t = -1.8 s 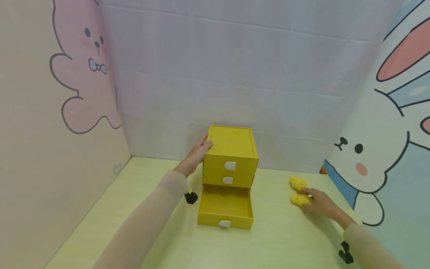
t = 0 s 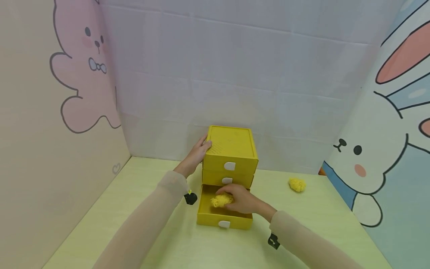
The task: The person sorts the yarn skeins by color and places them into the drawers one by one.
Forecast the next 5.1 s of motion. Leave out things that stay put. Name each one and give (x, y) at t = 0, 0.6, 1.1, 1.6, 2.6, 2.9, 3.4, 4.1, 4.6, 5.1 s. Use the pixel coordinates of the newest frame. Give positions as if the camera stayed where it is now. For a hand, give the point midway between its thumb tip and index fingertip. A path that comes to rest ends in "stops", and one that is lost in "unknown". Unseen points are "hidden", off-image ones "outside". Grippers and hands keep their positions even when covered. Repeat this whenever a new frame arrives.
yellow yarn skein: (222, 200) (215, 203) stops
yellow yarn skein: (297, 185) (297, 185) (297, 185) (297, 185) (297, 185) (297, 185) (296, 184) (295, 188) (288, 192) (273, 194)
right hand: (219, 201) (211, 204) (213, 204) (234, 198) (279, 185) (285, 180) (290, 184) (290, 189) (282, 193) (267, 195)

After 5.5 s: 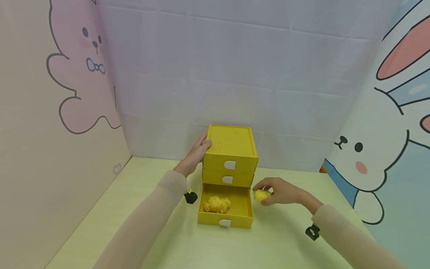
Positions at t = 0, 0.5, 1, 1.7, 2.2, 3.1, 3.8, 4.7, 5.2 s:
yellow yarn skein: (262, 196) (250, 198) (234, 203) (229, 204) stops
right hand: (257, 197) (244, 199) (231, 205) (225, 206) (236, 197) (256, 221) (240, 234) (222, 226) (221, 224)

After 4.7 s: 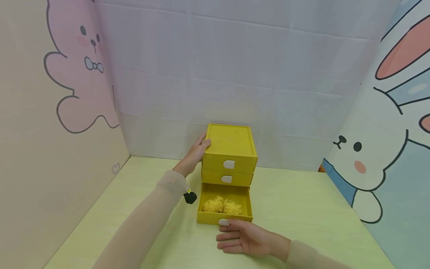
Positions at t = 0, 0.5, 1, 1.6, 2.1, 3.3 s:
yellow plastic drawer with white handle: (225, 207) (225, 206) (225, 201) (224, 192) (225, 188) (225, 185)
right hand: (223, 226) (221, 224) (220, 217) (221, 205) (222, 197) (222, 194)

